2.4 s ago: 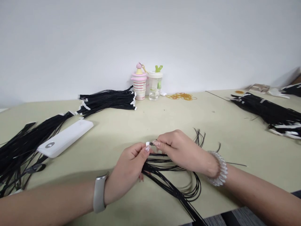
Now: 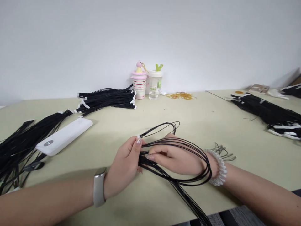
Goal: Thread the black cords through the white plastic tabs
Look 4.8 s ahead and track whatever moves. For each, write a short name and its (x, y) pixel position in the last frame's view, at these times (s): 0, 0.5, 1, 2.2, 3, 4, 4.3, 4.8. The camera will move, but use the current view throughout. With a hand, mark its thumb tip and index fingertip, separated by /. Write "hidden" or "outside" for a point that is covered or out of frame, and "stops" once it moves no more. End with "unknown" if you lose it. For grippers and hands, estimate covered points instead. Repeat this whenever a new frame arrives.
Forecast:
looped black cord bundle with white tabs: (160, 167) (160, 171) (162, 159) (162, 165) (162, 166) (163, 169) (160, 157) (159, 156)
left hand: (143, 140)/(145, 148) (146, 139)/(146, 149) (145, 138)/(146, 150) (145, 139)/(147, 152) (147, 140)/(147, 156) (146, 141)/(150, 155) (141, 138)/(145, 148) (139, 136)/(143, 146)
right hand: (150, 154)/(159, 164) (156, 157)/(160, 165) (214, 91)/(205, 85) (159, 142)/(161, 148) (160, 145)/(159, 150) (168, 130)/(164, 116) (173, 140)/(184, 133) (182, 148)/(199, 155)

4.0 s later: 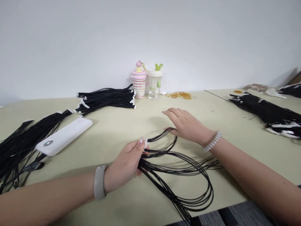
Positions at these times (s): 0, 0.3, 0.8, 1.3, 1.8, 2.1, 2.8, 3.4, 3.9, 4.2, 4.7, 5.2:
looped black cord bundle with white tabs: (163, 167) (160, 156) (158, 155) (159, 170) (160, 166) (159, 165) (160, 161) (160, 158) (161, 163) stops
left hand: (146, 140)/(149, 153) (141, 137)/(145, 147) (138, 135)/(142, 144) (141, 140)/(145, 152) (143, 138)/(145, 150) (142, 137)/(145, 148) (144, 137)/(146, 148) (142, 135)/(145, 145) (143, 136)/(146, 147) (144, 137)/(147, 147) (144, 136)/(148, 144) (143, 136)/(146, 148)
right hand: (167, 129)/(164, 115) (172, 138)/(182, 132) (181, 146)/(197, 153) (152, 160)/(163, 165) (158, 156)/(162, 163) (154, 155)/(157, 162) (163, 147)/(167, 153) (173, 120)/(166, 113) (157, 136)/(157, 139) (155, 137)/(156, 138) (154, 140)/(156, 142) (159, 139)/(157, 141)

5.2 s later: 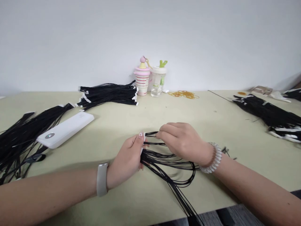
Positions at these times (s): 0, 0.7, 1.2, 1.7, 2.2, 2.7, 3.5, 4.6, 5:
looped black cord bundle with white tabs: (163, 162) (165, 166) (165, 167) (162, 151) (163, 165) (164, 155) (165, 161) (166, 165) (166, 164)
left hand: (147, 133)/(149, 146) (150, 139)/(147, 156) (149, 137)/(148, 154) (141, 132)/(145, 139) (148, 133)/(149, 143) (148, 133)/(150, 144) (149, 135)/(151, 146) (151, 137)/(148, 151) (151, 137)/(149, 153)
right hand: (163, 137)/(160, 139) (157, 146)/(162, 146) (153, 146)/(157, 145) (182, 149)/(202, 151) (156, 153)/(160, 164) (181, 124)/(178, 127) (160, 135)/(163, 140) (158, 140)/(158, 143) (164, 140)/(159, 144)

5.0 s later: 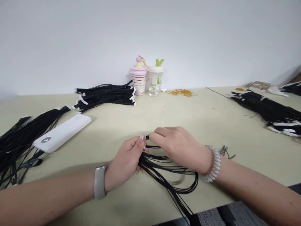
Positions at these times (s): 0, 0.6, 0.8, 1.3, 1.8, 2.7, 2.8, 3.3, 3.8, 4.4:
looped black cord bundle with white tabs: (162, 165) (161, 165) (161, 165) (161, 164) (161, 164) (159, 153) (158, 152) (159, 162) (160, 160) (161, 157)
left hand: (147, 138)/(146, 154) (147, 136)/(145, 154) (147, 137)/(145, 154) (147, 137)/(145, 153) (148, 136)/(145, 153) (141, 133)/(143, 145) (139, 133)/(142, 145) (142, 135)/(145, 145) (142, 134)/(145, 146) (144, 133)/(146, 145)
right hand: (161, 140)/(156, 144) (163, 139)/(160, 144) (163, 140)/(160, 144) (161, 139)/(160, 144) (163, 140)/(162, 144) (171, 142)/(191, 141) (176, 143)/(197, 148) (154, 153)/(163, 163) (163, 147)/(167, 153) (178, 112)/(174, 107)

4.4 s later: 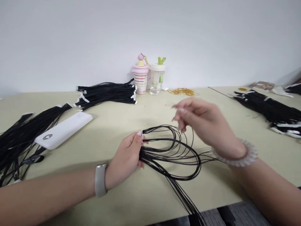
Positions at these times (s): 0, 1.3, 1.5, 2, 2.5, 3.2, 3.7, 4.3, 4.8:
looped black cord bundle with white tabs: (163, 156) (163, 162) (164, 163) (159, 151) (160, 165) (163, 156) (164, 160) stops
left hand: (146, 132)/(148, 144) (148, 135)/(147, 151) (149, 136)/(147, 152) (140, 131)/(143, 142) (145, 133)/(147, 144) (146, 133)/(147, 145) (147, 133)/(149, 146) (147, 134)/(149, 149) (148, 135)/(148, 150)
right hand: (181, 110)/(177, 105) (159, 140)/(164, 144) (156, 143)/(161, 145) (181, 144)/(198, 144) (154, 151)/(159, 162) (195, 105)/(192, 106) (168, 128)/(166, 130) (160, 139)/(163, 144) (161, 138)/(161, 143)

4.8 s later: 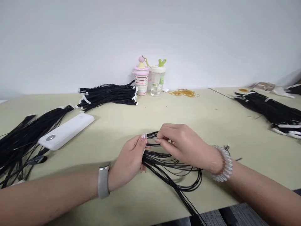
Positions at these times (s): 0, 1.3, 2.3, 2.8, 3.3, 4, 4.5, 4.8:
looped black cord bundle with white tabs: (165, 163) (166, 165) (159, 150) (159, 150) (162, 157) (162, 166) (162, 168) (163, 169)
left hand: (150, 136)/(149, 151) (151, 137)/(150, 152) (138, 130)/(143, 139) (137, 130)/(143, 140) (140, 131)/(145, 143) (145, 137)/(148, 148) stops
right hand: (162, 140)/(162, 144) (159, 140)/(160, 143) (188, 158)/(189, 167) (195, 159)/(195, 170) (161, 152)/(161, 160) (153, 156)/(161, 167) (149, 158)/(161, 168) (149, 157)/(164, 165)

